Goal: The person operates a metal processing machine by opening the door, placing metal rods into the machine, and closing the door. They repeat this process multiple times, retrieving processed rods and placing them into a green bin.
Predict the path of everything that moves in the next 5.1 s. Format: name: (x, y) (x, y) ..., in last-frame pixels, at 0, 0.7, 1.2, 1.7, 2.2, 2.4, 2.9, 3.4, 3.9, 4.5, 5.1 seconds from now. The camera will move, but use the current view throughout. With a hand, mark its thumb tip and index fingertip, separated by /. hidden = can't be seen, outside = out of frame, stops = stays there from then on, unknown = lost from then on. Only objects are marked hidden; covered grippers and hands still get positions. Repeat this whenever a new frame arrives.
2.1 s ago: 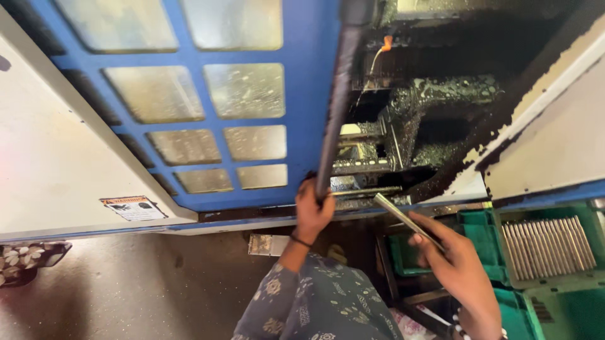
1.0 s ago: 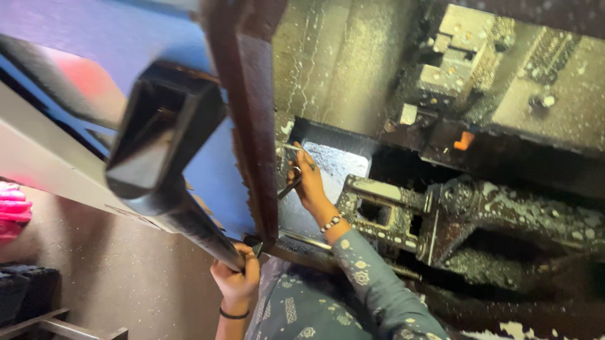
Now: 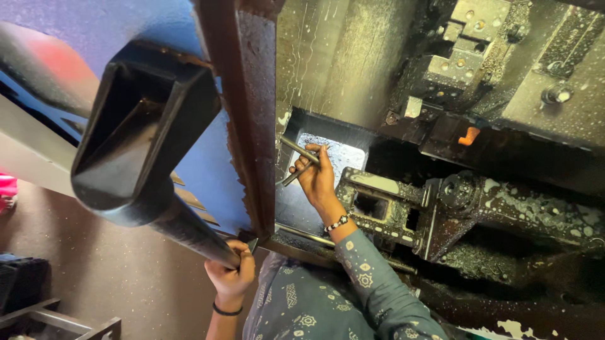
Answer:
blue sliding machine door with windows: (142, 132) (125, 115) (127, 94) (140, 106) (187, 140) (193, 155) (188, 179) (223, 213) (336, 263) (410, 317) (410, 317)
metal rod: (299, 149) (293, 142) (288, 139) (290, 142) hidden hidden hidden hidden hidden hidden hidden
metal rod: (297, 174) (296, 175) (279, 193) (294, 202) (336, 258) (358, 316) outside outside outside outside outside
left hand: (244, 251)/(245, 249) (244, 250)/(245, 249) (246, 248)/(247, 245) (245, 247)/(246, 245) (254, 235)/(249, 229) (257, 230)/(251, 219) (250, 218)/(243, 212) (328, 254)/(320, 243) (458, 318)/(448, 300) outside outside
right hand: (327, 147)/(310, 149) (306, 143)/(317, 143) (274, 166)/(305, 143) (284, 173)/(303, 144) (345, 229)/(334, 227) (371, 287)/(357, 288) outside outside outside outside outside

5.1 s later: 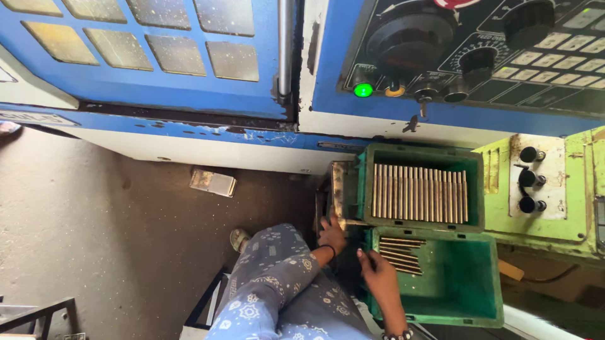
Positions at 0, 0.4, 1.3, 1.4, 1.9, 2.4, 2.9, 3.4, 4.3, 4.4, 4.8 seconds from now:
metal rod: (367, 260) (371, 259) (355, 246) (371, 248) (445, 194) hidden hidden hidden hidden hidden hidden
metal rod: hidden hidden hidden hidden hidden hidden (400, 266) (427, 265) (224, 258) (213, 256) (127, 258)
small flat metal gauge: hidden (330, 233) (351, 244) (345, 236) (343, 236) hidden hidden hidden hidden hidden hidden
left hand: (344, 239)/(331, 206) (339, 235)/(335, 229) (349, 233)/(355, 233) (339, 227)/(345, 226) (333, 236)/(338, 228) (323, 231)/(325, 226) (302, 223)/(304, 217) (291, 229)/(293, 225) (193, 263)/(207, 260) (182, 258)/(197, 256) (64, 289)/(83, 291)
right hand: (360, 254)/(364, 264) (363, 252)/(363, 262) (362, 253)/(356, 249) (376, 250)/(369, 252) (446, 193)/(447, 183) (426, 269)/(428, 262) (405, 265)/(402, 255) (424, 273)/(429, 267) (232, 264)/(223, 253) (225, 261)/(218, 251) (127, 272)/(118, 269)

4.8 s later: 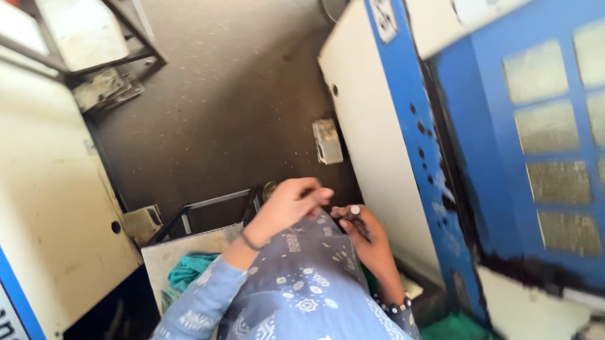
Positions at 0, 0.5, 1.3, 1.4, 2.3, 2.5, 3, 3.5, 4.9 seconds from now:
metal rod: (357, 219) (198, 100) outside outside outside outside outside outside hidden
left hand: (324, 194)/(321, 204) (189, 136)/(183, 117) unknown
right hand: (342, 223)/(341, 213) (199, 107)/(184, 55) outside outside outside outside outside outside outside

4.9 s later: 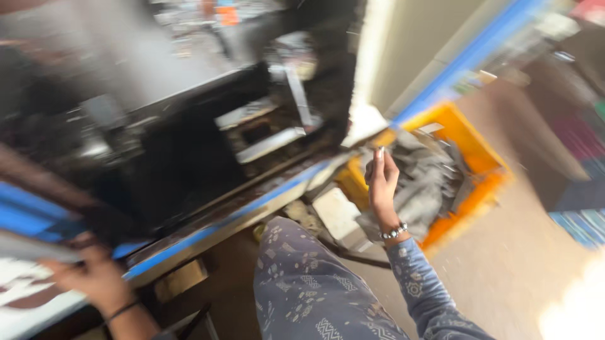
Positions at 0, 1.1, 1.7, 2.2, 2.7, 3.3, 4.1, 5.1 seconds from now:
blue sliding machine door with windows: (38, 212) (145, 175) (183, 151) (183, 151) (183, 151) hidden hidden hidden
metal rod: (376, 165) (402, 221) (377, 263) outside outside outside outside outside
left hand: (87, 242)/(60, 242) (203, 183)/(172, 177) (304, 268)/(310, 270) outside outside outside outside outside
right hand: (380, 153)/(368, 150) (401, 208)/(388, 227) (374, 250)/(372, 270) outside outside outside outside outside

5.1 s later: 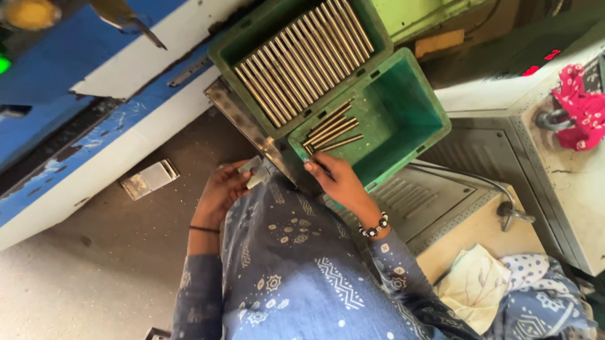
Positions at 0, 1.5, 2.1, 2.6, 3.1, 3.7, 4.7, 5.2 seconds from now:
blue sliding machine door with windows: (28, 137) (28, 137) (28, 137) (28, 137) (28, 137) (28, 137) (28, 137) outside
metal rod: (320, 166) (289, 191) (324, 172) (346, 19) (347, 16) (347, 33) hidden hidden
metal rod: hidden hidden hidden hidden hidden hidden (342, 136) (372, 140)
small flat metal gauge: (254, 173) (278, 193) (276, 178) (289, 158) hidden hidden hidden hidden
left hand: (245, 175)/(250, 163) (271, 191)/(280, 174) (270, 176)/(278, 164) (289, 164)/(288, 154) (281, 155)/(283, 148) (266, 165)/(266, 157) (200, 171)/(199, 164) outside
right hand: (307, 166)/(313, 168) (295, 196)/(294, 194) (331, 167)/(317, 173) (345, 29)/(346, 10) (348, 35)/(341, 16) (344, 19)/outside (348, 141)/(342, 137) (369, 149)/(370, 152)

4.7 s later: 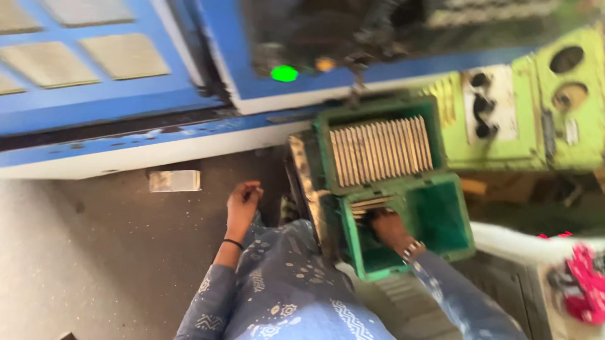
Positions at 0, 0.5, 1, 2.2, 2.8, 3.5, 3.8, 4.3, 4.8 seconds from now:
blue sliding machine door with windows: (99, 61) outside outside outside outside outside outside outside outside
metal rod: (372, 217) (410, 228) (88, 200) (141, 75) (143, 76) (137, 104) (145, 94) (137, 86) (139, 87)
left hand: (256, 190)/(257, 184) (212, 64)/(176, 28) (219, 61)/(212, 44) (220, 62)/(208, 60) (223, 65)/(211, 64) (220, 65)/(207, 63) (218, 63)/(206, 61) stops
right hand: (377, 224)/(372, 218) (404, 235)/(402, 238) (80, 208)/(77, 205) (128, 68)/(128, 75) (138, 55)/(130, 79) (140, 71)/(127, 108) (149, 67)/(130, 93) (140, 63)/(124, 81) (144, 60)/(129, 85)

